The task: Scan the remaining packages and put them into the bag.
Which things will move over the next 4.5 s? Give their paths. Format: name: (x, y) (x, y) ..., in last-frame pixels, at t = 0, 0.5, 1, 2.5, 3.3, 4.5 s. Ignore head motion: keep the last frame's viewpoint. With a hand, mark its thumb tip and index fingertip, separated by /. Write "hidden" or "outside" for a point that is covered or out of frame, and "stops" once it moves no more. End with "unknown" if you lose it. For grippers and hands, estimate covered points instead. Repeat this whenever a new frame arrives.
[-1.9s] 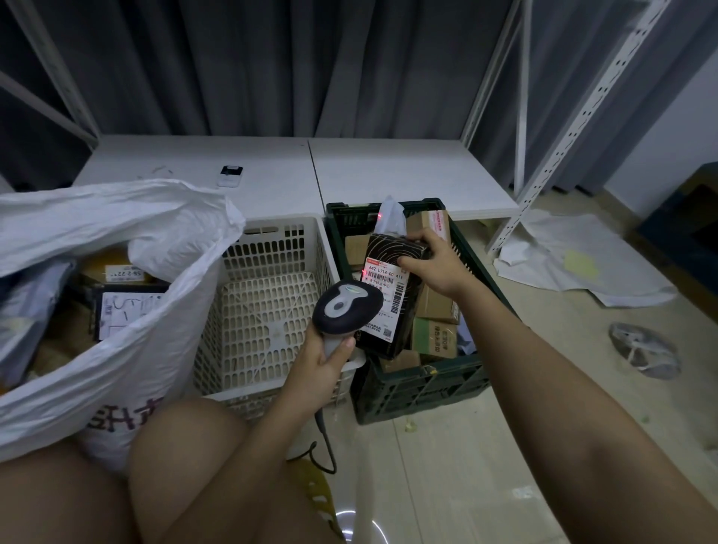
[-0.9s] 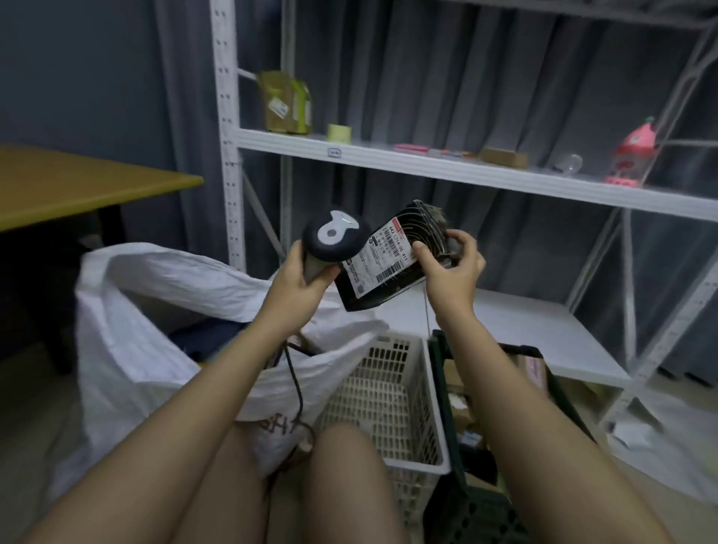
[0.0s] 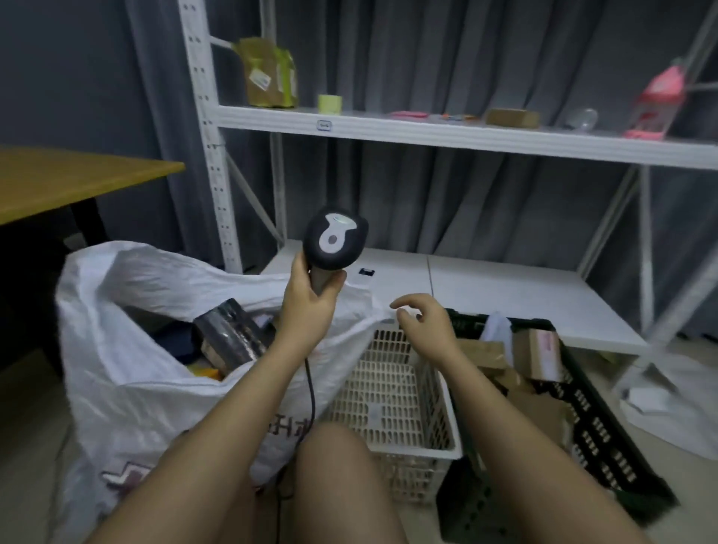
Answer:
handheld barcode scanner: (333, 242) (481, 310) (463, 398) (427, 389) (457, 412) (460, 412)
large brown cardboard box: (500, 468) (500, 468) (500, 468) (499, 417) stops
left hand: (342, 270)/(324, 244) (486, 331)/(471, 306) (466, 417)/(459, 394) (436, 406)/(424, 388) (460, 432)/(449, 405) (462, 433)/(450, 402)
right hand: (400, 310)/(389, 309) (536, 399)/(528, 399) (512, 457)/(511, 454) (514, 457)/(542, 424) (520, 437)/(531, 422) (520, 437)/(532, 420)

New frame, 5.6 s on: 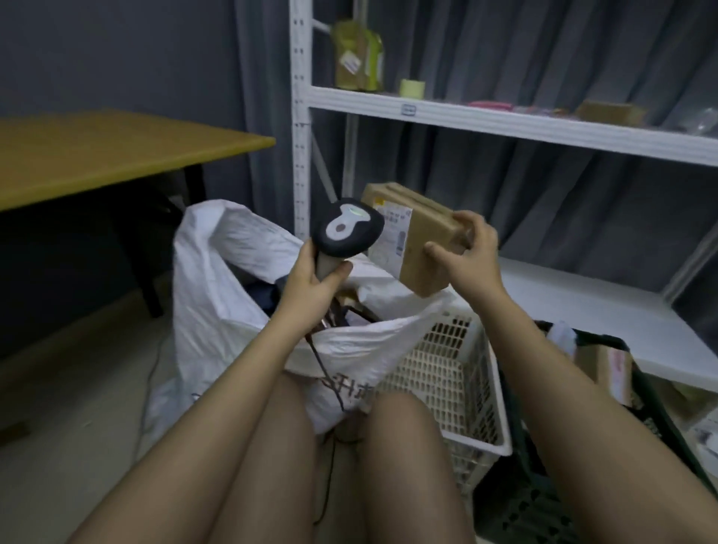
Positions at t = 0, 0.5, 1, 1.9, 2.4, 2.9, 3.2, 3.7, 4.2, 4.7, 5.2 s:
handheld barcode scanner: (346, 232) (252, 230) (272, 226) (290, 233) (313, 235) (463, 225) (549, 302) (518, 362) (497, 341) (487, 346) (499, 390)
large brown cardboard box: (413, 238) (358, 261) (349, 242) (352, 236) (328, 279) stops
small flat cardboard box with white and blue label: (535, 355) (535, 355) (535, 355) (535, 355) (535, 355) (535, 355) (535, 355) (535, 355) (534, 359) (554, 386) (548, 437)
left hand: (349, 260)/(335, 229) (262, 254)/(246, 229) (279, 249)/(266, 225) (295, 254)/(286, 234) (318, 254)/(308, 234) (471, 250)/(455, 227) (557, 325)/(537, 296) (521, 381)/(513, 358) (501, 360)/(498, 343) (495, 360)/(485, 345) (506, 407)/(493, 391)
right hand: (429, 244)/(450, 214) (355, 255)/(365, 233) (343, 255)/(353, 233) (353, 247)/(360, 224) (361, 263)/(357, 261) (514, 291)/(508, 283) (602, 374)/(594, 368) (554, 399)/(555, 398) (546, 364)/(558, 376) (552, 410)/(569, 381) (529, 455)/(540, 457)

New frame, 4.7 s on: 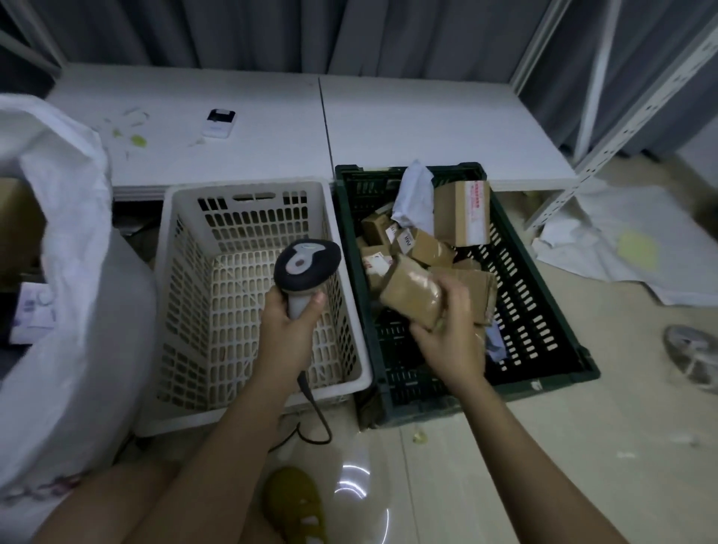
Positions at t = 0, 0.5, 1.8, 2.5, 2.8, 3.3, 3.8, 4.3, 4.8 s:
handheld barcode scanner: (306, 270) (330, 353) (351, 374) (359, 382) (354, 373) (83, 68) hidden hidden (405, 227)
small flat cardboard box with white and blue label: (412, 292) (407, 375) (426, 310) (424, 303) (418, 298) (351, 106) outside (30, 324) (30, 324)
left hand: (321, 292)/(304, 269) (342, 381)/(325, 352) (350, 409)/(340, 357) (356, 416)/(349, 369) (349, 412)/(343, 364) (133, 203)/(42, 52) unknown
right hand: (413, 324)/(430, 278) (388, 420)/(403, 408) (439, 309)/(439, 283) (440, 308)/(441, 281) (436, 304)/(439, 278) (360, 97)/(386, 39) unknown

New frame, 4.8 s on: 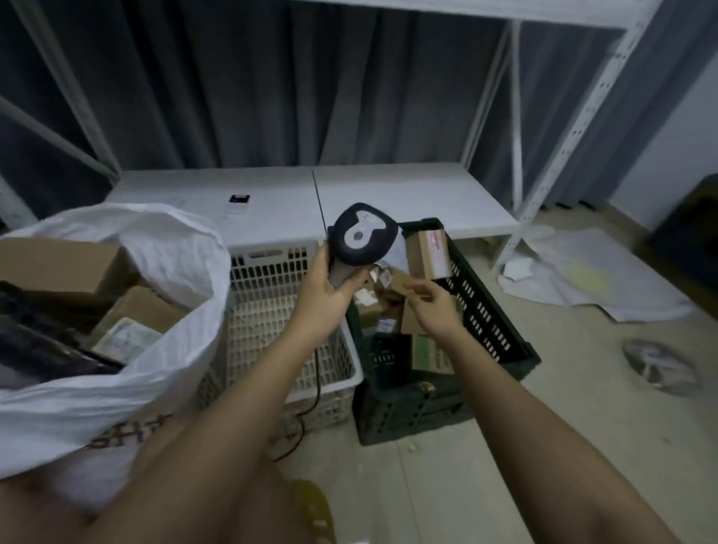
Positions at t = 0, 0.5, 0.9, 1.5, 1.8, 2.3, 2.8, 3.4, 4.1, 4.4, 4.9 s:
handheld barcode scanner: (361, 238) (357, 315) (356, 312) (356, 315) (335, 303) (333, 331) (320, 336) (333, 318) (323, 318) (313, 310) (346, 328)
taped cardboard box marked 4-3: (415, 319) (415, 319) (426, 305) (416, 300) (391, 301) (368, 343) (359, 344) (370, 348) (355, 340) (368, 313) (382, 327)
left hand: (367, 267)/(352, 234) (363, 333)/(352, 311) (360, 330)/(351, 312) (359, 333)/(351, 314) (344, 321)/(333, 304) (341, 346)/(329, 329) (327, 346)/(319, 335) (337, 337)/(329, 316) (327, 334)/(320, 317) (320, 327)/(312, 308) (346, 348)/(343, 327)
right hand: (414, 300)/(407, 294) (437, 327)/(451, 318) (433, 317)/(467, 321) (423, 319)/(443, 319) (398, 353)/(421, 303) (369, 373)/(379, 361) (366, 354)/(387, 346) (379, 343)/(377, 316) (379, 362)/(417, 321) (395, 302)/(407, 282) (404, 311)/(413, 298)

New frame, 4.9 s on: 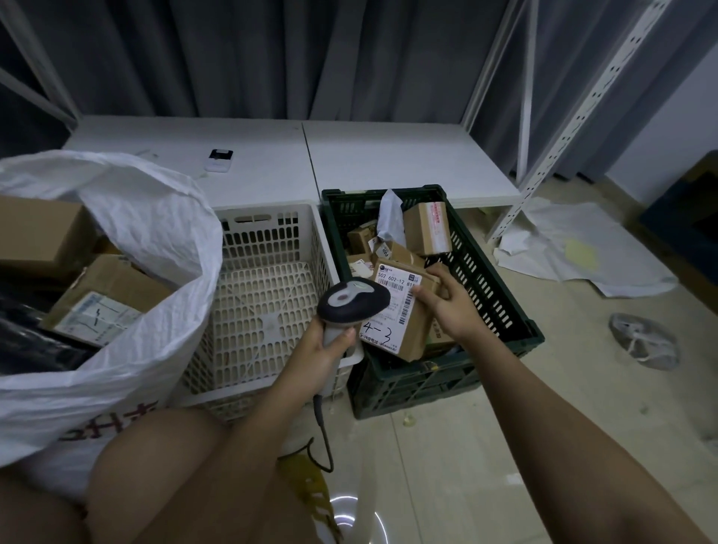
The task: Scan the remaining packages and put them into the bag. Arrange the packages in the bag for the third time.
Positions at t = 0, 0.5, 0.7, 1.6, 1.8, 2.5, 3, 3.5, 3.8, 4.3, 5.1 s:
handheld barcode scanner: (351, 306) (356, 309) (355, 309) outside outside hidden outside outside (11, 100) (221, 69) (132, 112)
taped cardboard box marked 4-3: (398, 310) (403, 310) (403, 311) (98, 167) outside outside outside hidden hidden hidden outside
large white woven bag: (101, 314) (101, 314) (101, 314) (101, 314) (101, 314) (101, 314) (101, 314) (101, 314) (101, 314) (101, 314) (55, 331)
left hand: (352, 329)/(347, 304) (357, 332)/(348, 306) (357, 333)/(349, 306) outside outside unknown
right hand: (413, 287)/(421, 272) (416, 293)/(426, 275) (417, 293)/(426, 276) (213, 118)/(288, 71) outside/(78, 55) outside outside outside (2, 215)/outside (189, 126)/(222, 124) (131, 173)/(155, 142)

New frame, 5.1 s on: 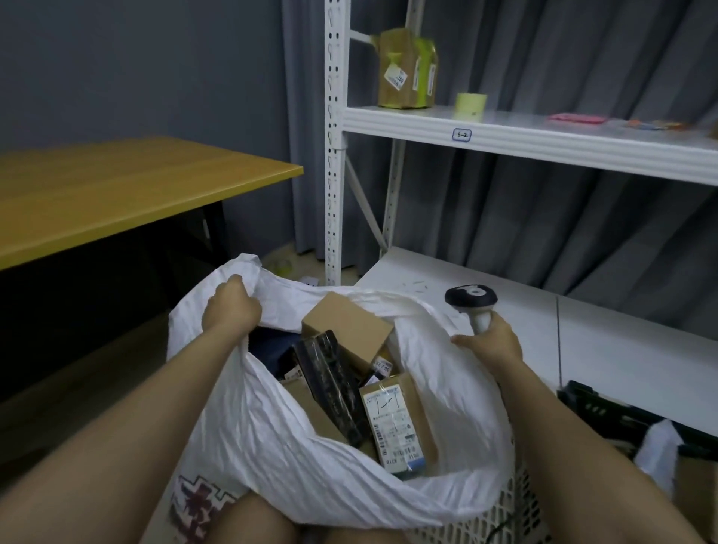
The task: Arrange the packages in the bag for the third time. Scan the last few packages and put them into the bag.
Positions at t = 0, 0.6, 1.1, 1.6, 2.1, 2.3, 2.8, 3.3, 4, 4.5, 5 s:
handheld barcode scanner: (472, 302) (401, 235) (369, 250) (362, 240) (335, 250) (312, 254) (315, 275) (391, 155) (392, 279) (454, 393) (492, 251)
large white woven bag: (337, 398) (305, 409) (253, 430) (293, 404) (280, 373) (269, 366) (227, 385) (255, 298) (260, 405) (212, 481) (184, 512)
left hand: (244, 300)/(237, 285) (216, 235)/(225, 254) (133, 282)/(128, 279) (255, 264)/(253, 242) (239, 264)/(227, 259) (215, 243)/(219, 246) (164, 231)/(161, 223) (148, 155)/(146, 159) (204, 299)/(177, 244) outside/(373, 527) (248, 321)/(266, 320)
right hand: (453, 339)/(474, 321) (400, 277)/(405, 259) (361, 293)/(371, 274) (351, 282)/(368, 267) (318, 277)/(350, 267) (287, 282)/(324, 273) (327, 299)/(333, 290) (387, 192)/(391, 184) (372, 311)/(395, 295) (436, 452)/(459, 406) (450, 302)/(477, 279)

